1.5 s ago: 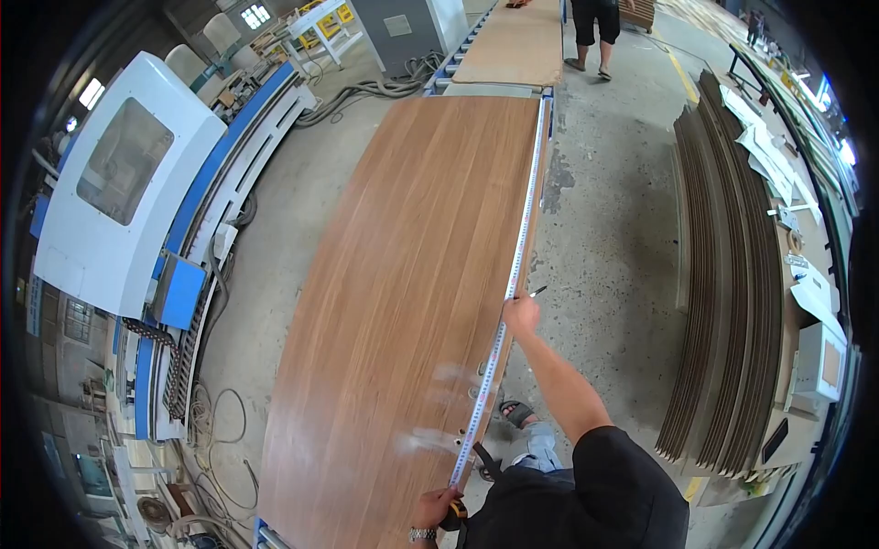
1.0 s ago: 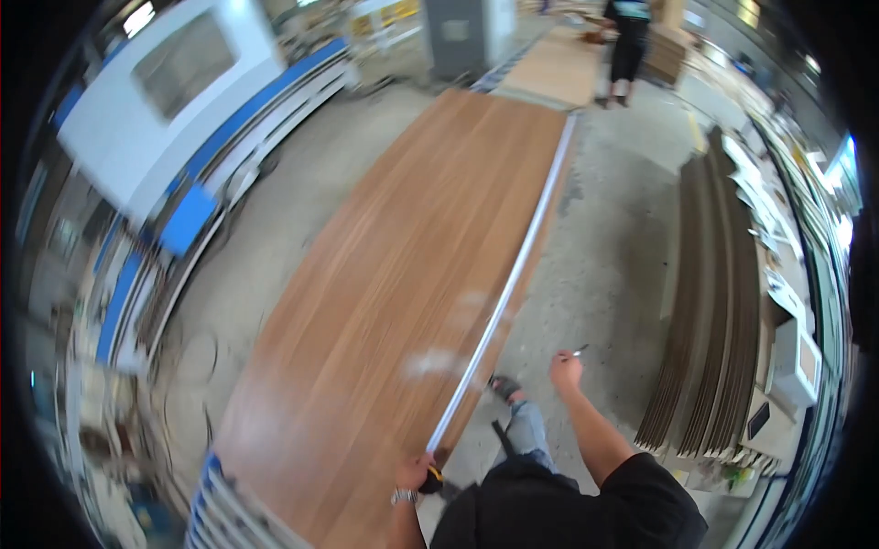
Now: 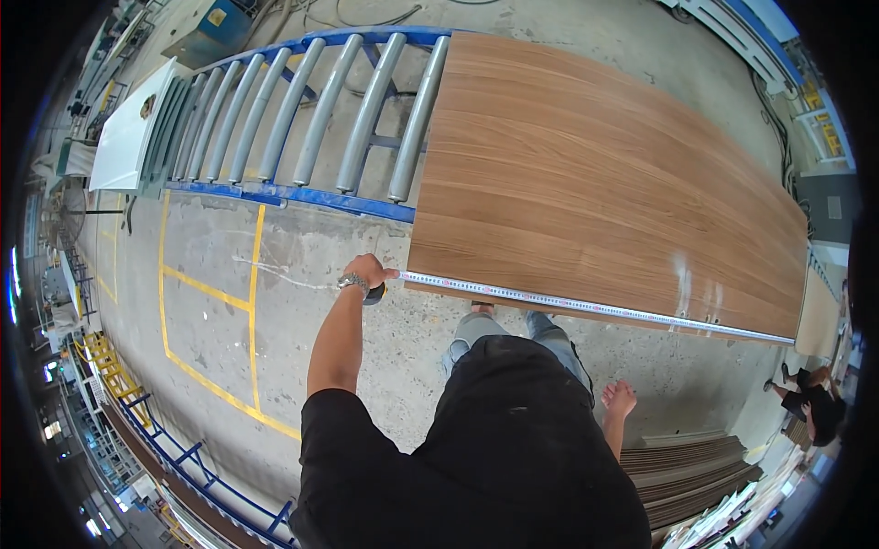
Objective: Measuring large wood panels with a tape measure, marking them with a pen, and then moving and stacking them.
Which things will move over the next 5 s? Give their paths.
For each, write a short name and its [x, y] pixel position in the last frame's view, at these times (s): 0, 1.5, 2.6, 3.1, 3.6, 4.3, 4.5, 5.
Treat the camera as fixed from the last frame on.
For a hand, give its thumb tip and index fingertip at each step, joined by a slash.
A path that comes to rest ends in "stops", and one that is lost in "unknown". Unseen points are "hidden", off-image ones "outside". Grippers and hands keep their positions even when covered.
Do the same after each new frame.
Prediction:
yellow and black tape measure: [374, 291] [357, 276] [679, 345] [692, 398] [708, 432] [762, 450] [774, 444] [796, 419]
black and white marker pen: hidden [609, 413] [578, 461] [607, 476] [711, 493] [760, 473] [773, 458] [797, 428]
left hand: [398, 275]/[374, 277] [376, 264]/[364, 260] [630, 343]/[623, 343] [687, 399]/[683, 399] [711, 436]/[706, 435] [764, 456]/[760, 453] [776, 448]/[772, 446] [796, 420]/[793, 420]
right hand: [620, 381]/[619, 378] [602, 403]/[596, 401] [584, 448]/[582, 445] [615, 466]/[612, 466] [712, 493]/[715, 492] [762, 469]/[762, 468] [775, 452]/[774, 450] [799, 427]/[797, 425]

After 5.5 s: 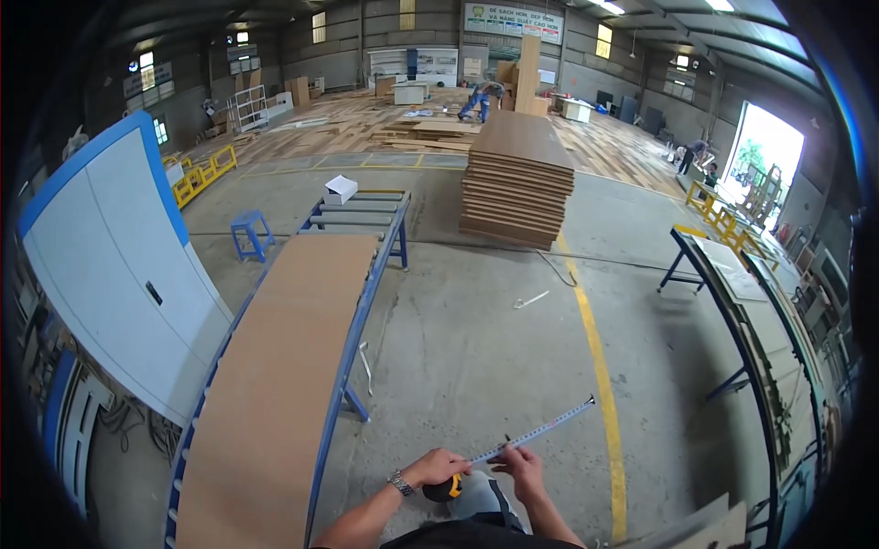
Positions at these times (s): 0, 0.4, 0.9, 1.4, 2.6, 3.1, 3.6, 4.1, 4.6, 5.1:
yellow and black tape measure: [444, 486] [406, 364] [418, 259] [449, 200] [451, 167] [453, 168] [437, 170] [425, 164] [454, 153] [469, 129]
black and white marker pen: [505, 447] [486, 300] [487, 229] [502, 187] [490, 141] [499, 140] [490, 139] [482, 138] [474, 138] [490, 129]
left hand: [469, 465]/[466, 471] [418, 354]/[419, 363] [427, 262]/[426, 270] [460, 201]/[459, 207] [460, 164]/[461, 169] [462, 162]/[462, 168] [446, 170]/[446, 176] [433, 173]/[433, 178] [455, 154]/[457, 159] [463, 119]/[466, 124]
right hand: [509, 447]/[500, 450] [476, 308]/[471, 314] [479, 230]/[475, 236] [495, 189]/[492, 192] [489, 142]/[487, 146] [497, 142]/[497, 144] [496, 144]/[494, 147] [500, 134]/[500, 136] [471, 137]/[470, 138] [488, 128]/[488, 130]

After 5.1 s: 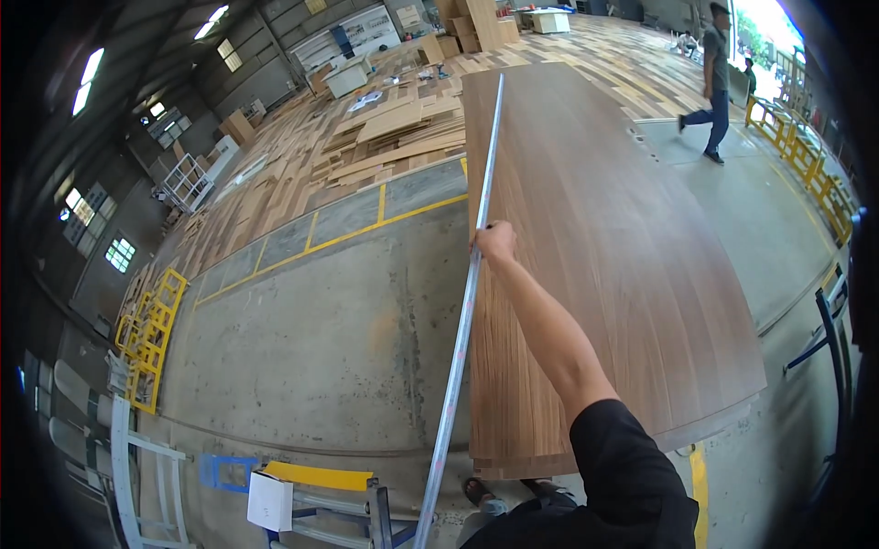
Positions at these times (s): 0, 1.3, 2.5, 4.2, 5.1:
yellow and black tape measure: [424, 535] [519, 407] [521, 504] [517, 504] [514, 504]
black and white marker pen: [488, 228] [570, 327] [572, 329] hidden hidden
left hand: outside [511, 378]/[523, 388] [519, 469]/[539, 486] [511, 468]/[535, 485] [509, 470]/[534, 485]
right hand: [479, 232]/[482, 234] [550, 342]/[550, 332] [553, 337]/[553, 329] unknown

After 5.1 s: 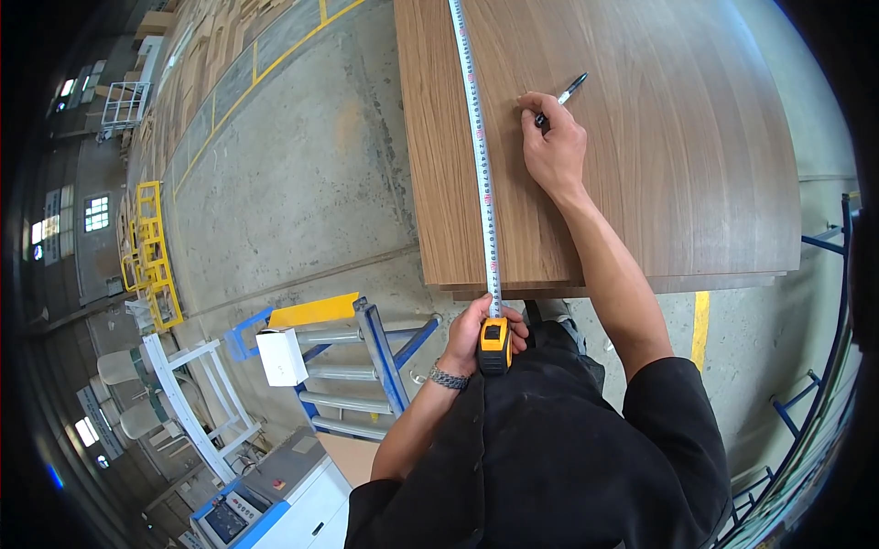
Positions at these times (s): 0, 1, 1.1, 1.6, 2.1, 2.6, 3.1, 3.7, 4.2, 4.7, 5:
yellow and black tape measure: [493, 343] [493, 344] [493, 343] [476, 319] [447, 296] [443, 289] [455, 288] [413, 293] [303, 338] [319, 281] [329, 196]
black and white marker pen: hidden [563, 98] [564, 97] [567, 103] [563, 98] [561, 100] [561, 98] [402, 188] [328, 15] [453, 21] [520, 74]
left hand: [485, 295]/[517, 316] [485, 295]/[517, 318] [485, 295]/[517, 317] [470, 271]/[496, 282] [438, 253]/[459, 249] [439, 243]/[463, 243] [449, 243]/[470, 253] [405, 251]/[425, 257] [333, 369]/[348, 372] [315, 253]/[325, 258] [323, 171]/[334, 175]

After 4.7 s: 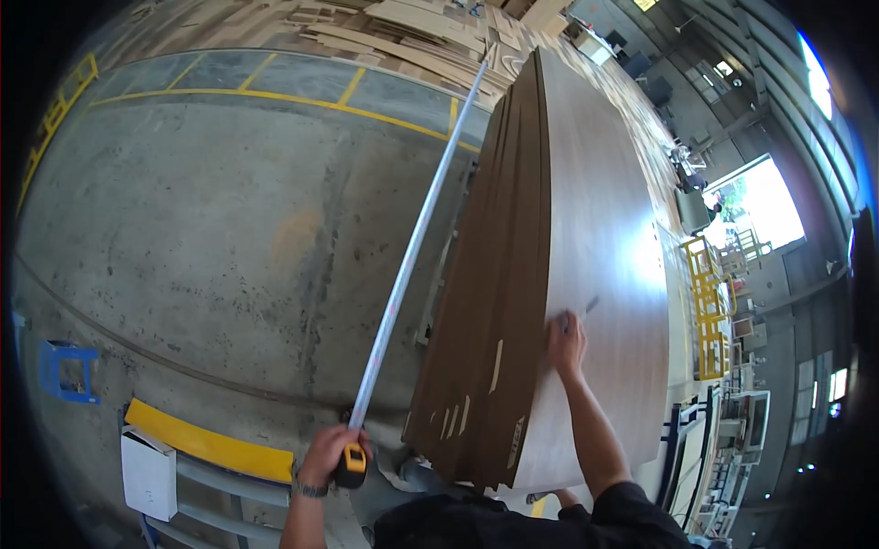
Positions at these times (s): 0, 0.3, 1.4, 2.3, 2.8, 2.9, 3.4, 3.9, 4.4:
yellow and black tape measure: [352, 464] [399, 379] [505, 244] [523, 239] [505, 324] [493, 377] [466, 496] [482, 524] [464, 530]
black and white marker pen: [581, 313] [591, 367] [591, 366] [593, 364] [595, 363] [591, 362] [515, 421] [510, 443] [527, 451]
large brown wood panel: [604, 261] [604, 261] [604, 261] [604, 261] [604, 261] [604, 261] [604, 261] [599, 308] [611, 311]
left hand: [353, 431]/[364, 441] [403, 348]/[412, 359] [506, 222]/[511, 232] [525, 219]/[528, 228] [509, 296]/[513, 308] [495, 346]/[501, 359] [462, 466]/[470, 476] [479, 502]/[482, 508] [460, 511]/[464, 511]
right hand: [556, 323]/[565, 311] [564, 374]/[576, 363] [560, 378]/[574, 364] unknown

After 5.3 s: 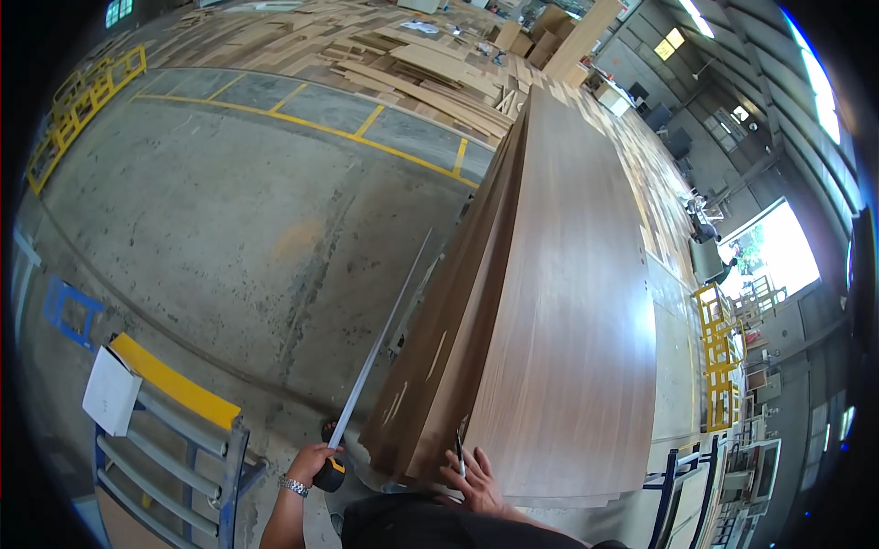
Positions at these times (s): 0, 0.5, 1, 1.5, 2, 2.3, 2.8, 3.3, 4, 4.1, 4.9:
yellow and black tape measure: [330, 474] [338, 418] [449, 331] [478, 318] [480, 306] [495, 286] [491, 292] [450, 433] [385, 493] [378, 502] [406, 501]
black and white marker pen: [460, 454] [442, 454] [415, 462] [478, 455] [489, 431] [495, 416] [521, 375] [487, 371] hidden hidden [595, 281]
large brown wood panel: [574, 302] [576, 283] [577, 273] [579, 271] [584, 267] [589, 276] [607, 274] [618, 287] stops
left hand: [333, 451]/[341, 450] [339, 394]/[347, 395] [459, 300]/[464, 300] [494, 294]/[477, 277] [503, 292]/[487, 287] [516, 268]/[517, 262] [502, 267]/[501, 263] [466, 402]/[443, 358] [376, 487]/[372, 494] [372, 498]/[369, 505] [342, 542]/outside
right hand: [442, 497]/[445, 470] [448, 480]/[445, 462] [459, 472]/[454, 461] [458, 474]/[458, 453] [463, 467]/[471, 442] [480, 432]/[490, 408] [479, 417]/[510, 377] [472, 408]/[470, 400] [578, 349]/[581, 353] [600, 333]/[597, 338] [575, 263]/[563, 269]

